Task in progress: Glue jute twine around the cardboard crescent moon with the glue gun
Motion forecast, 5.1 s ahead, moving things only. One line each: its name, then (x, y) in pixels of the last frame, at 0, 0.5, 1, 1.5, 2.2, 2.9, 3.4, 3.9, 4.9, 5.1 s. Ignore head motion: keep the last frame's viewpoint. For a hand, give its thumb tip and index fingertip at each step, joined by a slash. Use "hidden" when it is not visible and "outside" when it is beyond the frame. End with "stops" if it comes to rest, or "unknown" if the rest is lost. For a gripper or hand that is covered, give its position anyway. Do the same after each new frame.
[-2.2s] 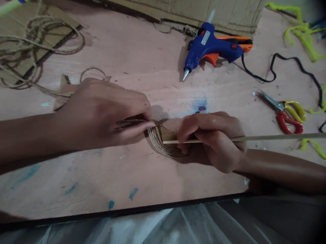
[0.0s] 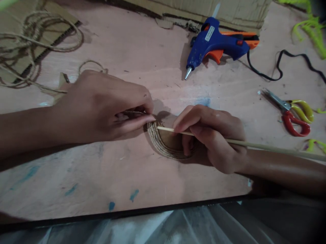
loose jute twine strand: (30, 46) (33, 47) (33, 48) (35, 49) (34, 48) (36, 48) (38, 49) (38, 49) (35, 48) (35, 48)
left hand: (153, 113)/(143, 114) (150, 119)/(147, 115) (151, 126)/(147, 116) (150, 125)/(146, 117) (150, 125)/(147, 117) (154, 136)/(145, 117) (155, 136)/(143, 113) (154, 137)/(143, 115) stops
right hand: (189, 126)/(182, 143) (188, 129)/(179, 144) (186, 133)/(181, 147) (185, 134)/(184, 150) (185, 136)/(182, 153) (190, 134)/(190, 153) (188, 135)/(188, 154) (189, 136)/(184, 155) (192, 134)/(192, 155) (192, 134)/(191, 155)

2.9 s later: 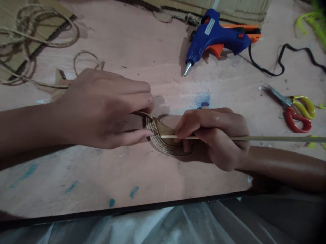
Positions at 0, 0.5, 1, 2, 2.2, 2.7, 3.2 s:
wooden skewer stick: (238, 138) (238, 139) (238, 142) (240, 138) (240, 138) (258, 146) (241, 181)
cardboard crescent moon: (170, 141) (170, 142) (170, 142) (171, 142) (171, 142) (173, 142) (179, 139)
left hand: (153, 133)/(144, 114) (154, 133)/(141, 110) (153, 134)/(142, 112) (150, 132)/(141, 114) (151, 133)/(143, 115) (158, 141)/(151, 113) (161, 143)/(154, 143)
right hand: (189, 130)/(190, 149) (187, 131)/(187, 151) (189, 133)/(183, 152) (191, 130)/(191, 151) (191, 130)/(190, 151) (203, 131)/(197, 149) (189, 194)/(187, 158)

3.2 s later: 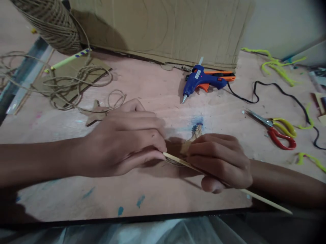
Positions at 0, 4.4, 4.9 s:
wooden skewer stick: (227, 183) hidden (209, 179)
left hand: (167, 153)/(161, 153) (154, 157)/(156, 162) (159, 151)/(149, 161)

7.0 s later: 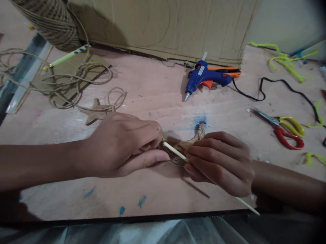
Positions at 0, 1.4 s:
left hand: (166, 151)/(151, 149) (163, 148)/(163, 149)
right hand: (180, 161)/(185, 163) (189, 170)/(185, 162)

